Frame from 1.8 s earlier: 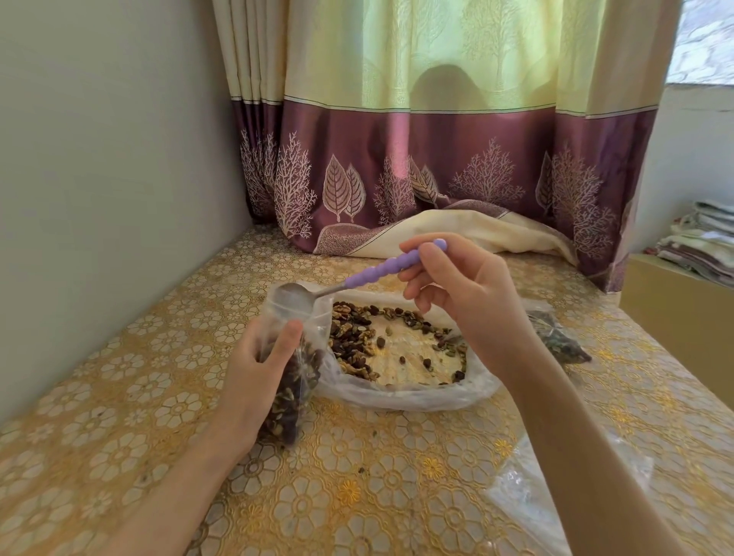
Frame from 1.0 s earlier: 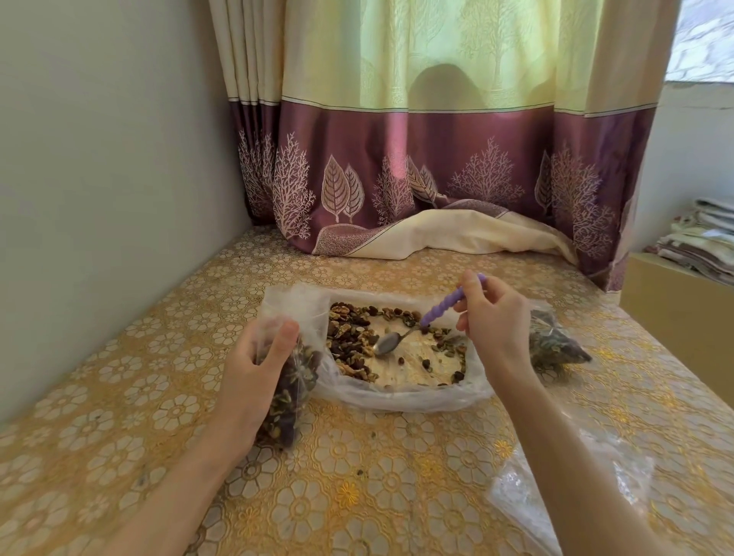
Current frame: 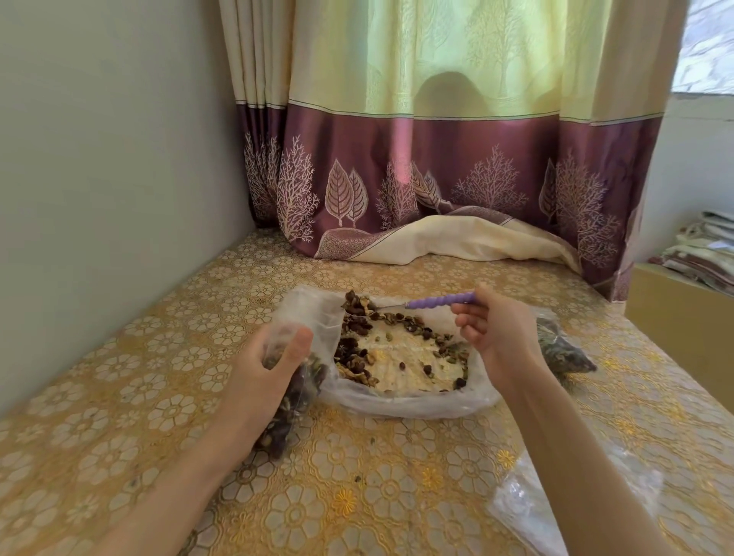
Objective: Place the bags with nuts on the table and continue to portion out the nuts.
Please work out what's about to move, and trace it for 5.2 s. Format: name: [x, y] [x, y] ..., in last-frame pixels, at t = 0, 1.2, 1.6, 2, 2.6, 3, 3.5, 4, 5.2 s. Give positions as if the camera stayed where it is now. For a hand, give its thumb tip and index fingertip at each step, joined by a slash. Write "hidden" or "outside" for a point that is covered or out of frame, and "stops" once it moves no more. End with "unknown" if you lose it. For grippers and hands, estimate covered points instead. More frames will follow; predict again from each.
metal spoon with purple handle: [415, 304] [428, 297] [435, 335] [405, 348] [432, 309] [396, 279] [399, 259] [439, 325] [408, 286]
clear zip bag of mixed nuts: [298, 376] [281, 370] [284, 369] [285, 370] [302, 379] [301, 380] [288, 368] [271, 357] [293, 374]
left hand: [307, 336]/[308, 327] [283, 317]/[291, 329] [285, 322]/[295, 322] [286, 314]/[297, 326] [307, 333]/[318, 335] [307, 335]/[318, 330] [290, 321]/[303, 312] [265, 313]/[278, 306] [297, 320]/[307, 320]
right hand: [474, 287]/[453, 299] [478, 261]/[456, 286] [472, 286]/[457, 315] [454, 311]/[434, 336] [491, 291]/[471, 302] [468, 248]/[441, 264] [476, 237]/[449, 249] [481, 276]/[461, 305] [471, 269]/[447, 280]

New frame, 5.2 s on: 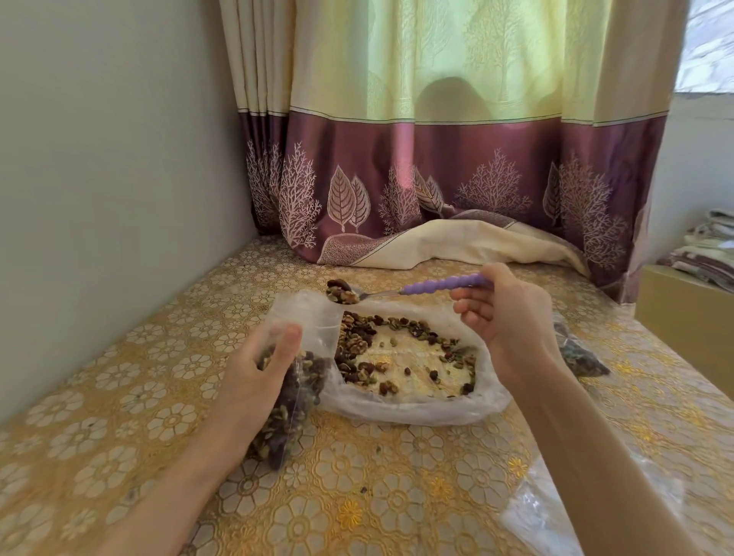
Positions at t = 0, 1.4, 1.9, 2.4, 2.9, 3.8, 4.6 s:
metal spoon with purple handle: [413, 289] [395, 331] [402, 326] [401, 278] [362, 280] [405, 325] [403, 326]
left hand: [299, 324]/[310, 325] [276, 319]/[298, 318] [278, 319]/[297, 316] [293, 326]/[311, 323] [292, 325]/[308, 323] [289, 327]/[304, 333] [294, 317]/[298, 334]
right hand: [477, 271]/[453, 282] [431, 306]/[405, 332] [451, 318]/[436, 326] [464, 265]/[443, 275] [429, 262]/[409, 265] [443, 295]/[417, 313] [446, 324]/[434, 329]

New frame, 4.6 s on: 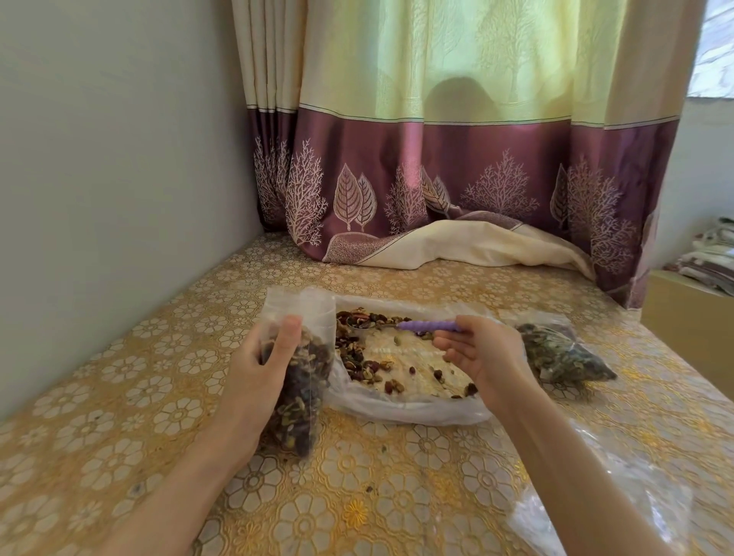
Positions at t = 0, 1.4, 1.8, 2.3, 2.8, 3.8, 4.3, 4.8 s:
metal spoon with purple handle: [409, 326] [413, 271] [463, 324] [407, 341] [420, 333] [389, 267] [438, 305] [412, 333]
clear zip bag of mixed nuts: [298, 374] [289, 370] [287, 368] [288, 368] [295, 367] [307, 363] [296, 360] [293, 359]
left hand: [303, 314]/[306, 332] [303, 329]/[308, 320] [294, 322]/[300, 313] [296, 329]/[300, 318] [308, 380]/[311, 311] [324, 383]/[318, 327] [318, 373]/[310, 320] [321, 371]/[301, 315]
right hand: [453, 325]/[441, 330] [486, 242]/[463, 259] [513, 270]/[488, 295] [454, 304]/[435, 327] [478, 306]/[462, 318] [469, 233]/[438, 248] [494, 259]/[470, 287] [459, 292]/[438, 319]

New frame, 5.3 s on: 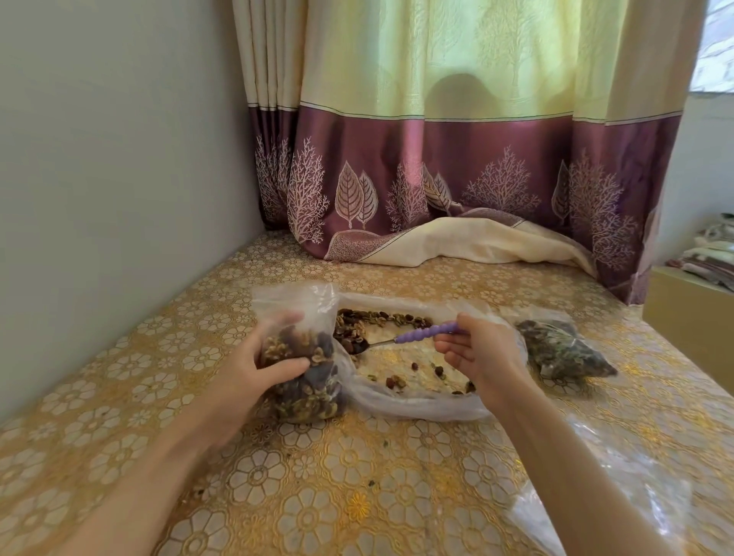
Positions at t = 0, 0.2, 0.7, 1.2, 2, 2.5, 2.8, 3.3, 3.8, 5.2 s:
metal spoon with purple handle: [406, 337] [418, 325] [415, 269] [390, 268] [395, 324] [389, 328] [402, 315] [393, 272] [391, 273] [404, 334]
left hand: [317, 373]/[312, 317] [325, 369]/[315, 317] [330, 377]/[324, 327] [335, 381]/[321, 323] [320, 366]/[313, 322] [319, 368]/[313, 324] [320, 370]/[311, 319] [324, 375]/[316, 318] [324, 373]/[313, 316] [317, 354]/[301, 315]
right hand: [455, 319]/[439, 332] [472, 311]/[455, 321] [490, 246]/[466, 262] [461, 238]/[436, 248] [417, 310]/[399, 323] [420, 326]/[398, 337] [445, 314]/[433, 317] [459, 261]/[440, 270] [459, 262]/[441, 259] [451, 328]/[436, 334]

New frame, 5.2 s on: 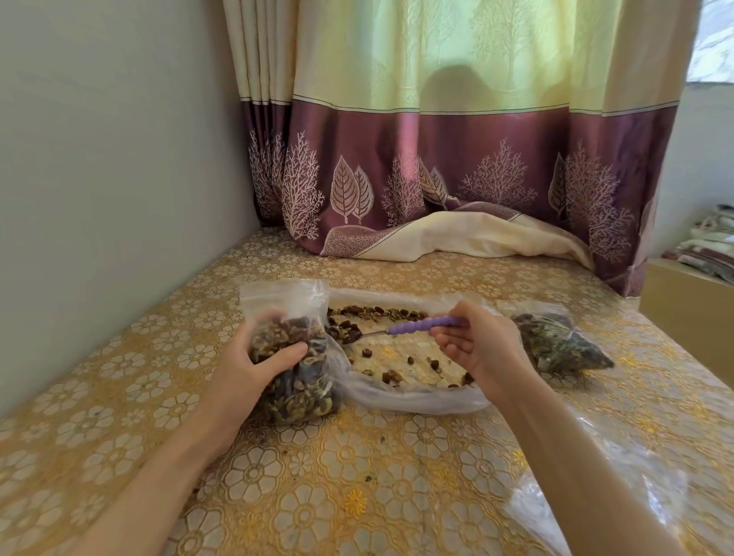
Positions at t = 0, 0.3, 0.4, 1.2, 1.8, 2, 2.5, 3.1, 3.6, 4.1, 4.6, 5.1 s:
metal spoon with purple handle: [400, 329] [416, 290] [412, 276] [406, 270] [401, 317] [379, 314] [381, 314] [387, 270] [390, 261] [443, 334] [437, 361] [383, 351]
clear zip bag of mixed nuts: [290, 353] [294, 355] [295, 355] [298, 356] [292, 354] [292, 354] [291, 354] [296, 358] [296, 358] [311, 353] [336, 368] [387, 360]
left hand: [312, 350]/[295, 311] [317, 363]/[301, 312] [318, 364]/[305, 312] [320, 367]/[306, 312] [312, 360]/[298, 312] [320, 359]/[298, 313] [310, 358]/[297, 310] [319, 368]/[305, 308] [318, 357]/[302, 310] [336, 369]/[330, 319] [352, 405]/[355, 333] [399, 422]/[394, 335]
right hand: [447, 322]/[432, 328] [470, 285]/[454, 290] [474, 272]/[456, 276] [468, 255]/[450, 261] [436, 289]/[411, 314] [407, 293]/[383, 318] [421, 316]/[402, 319] [451, 254]/[435, 260] [461, 248]/[438, 243] [499, 329]/[484, 334] [491, 347]/[497, 344] [393, 417]/[388, 378]

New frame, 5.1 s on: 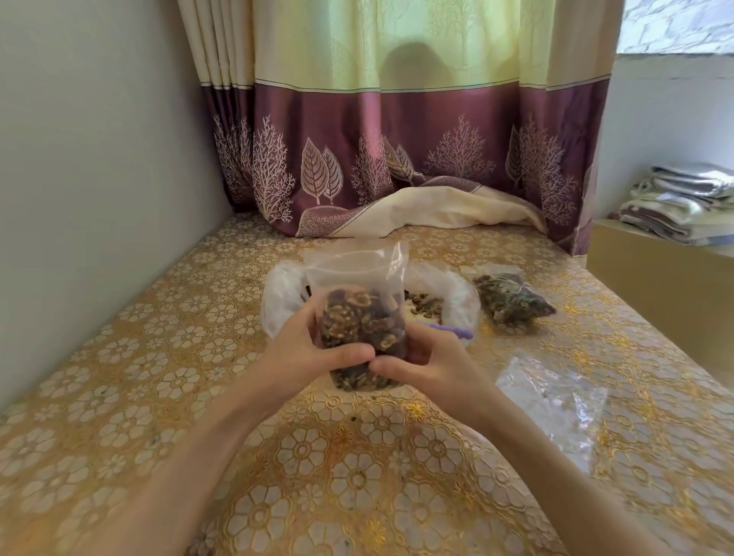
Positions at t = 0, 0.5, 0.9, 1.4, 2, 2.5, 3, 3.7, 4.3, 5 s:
clear zip bag of mixed nuts: [360, 318] [405, 300] [414, 295] [392, 297] [364, 310] [371, 312] [363, 353] [363, 362] stops
left hand: [372, 363]/[365, 298] [366, 378]/[370, 345] [362, 350]/[365, 347] [390, 367]/[382, 326] [385, 380]/[381, 334] [381, 346]/[369, 292] [369, 334]/[375, 323] [327, 309]/[353, 306] [334, 311]/[351, 311] [345, 310]/[351, 311]
right hand: [369, 364]/[363, 332] [407, 333]/[400, 311] [416, 326]/[405, 299] [401, 325]/[395, 296] [371, 363]/[374, 329] [377, 350]/[372, 306] [379, 330]/[376, 338] [412, 309]/[392, 309] [397, 308]/[393, 312] [386, 309]/[384, 311]

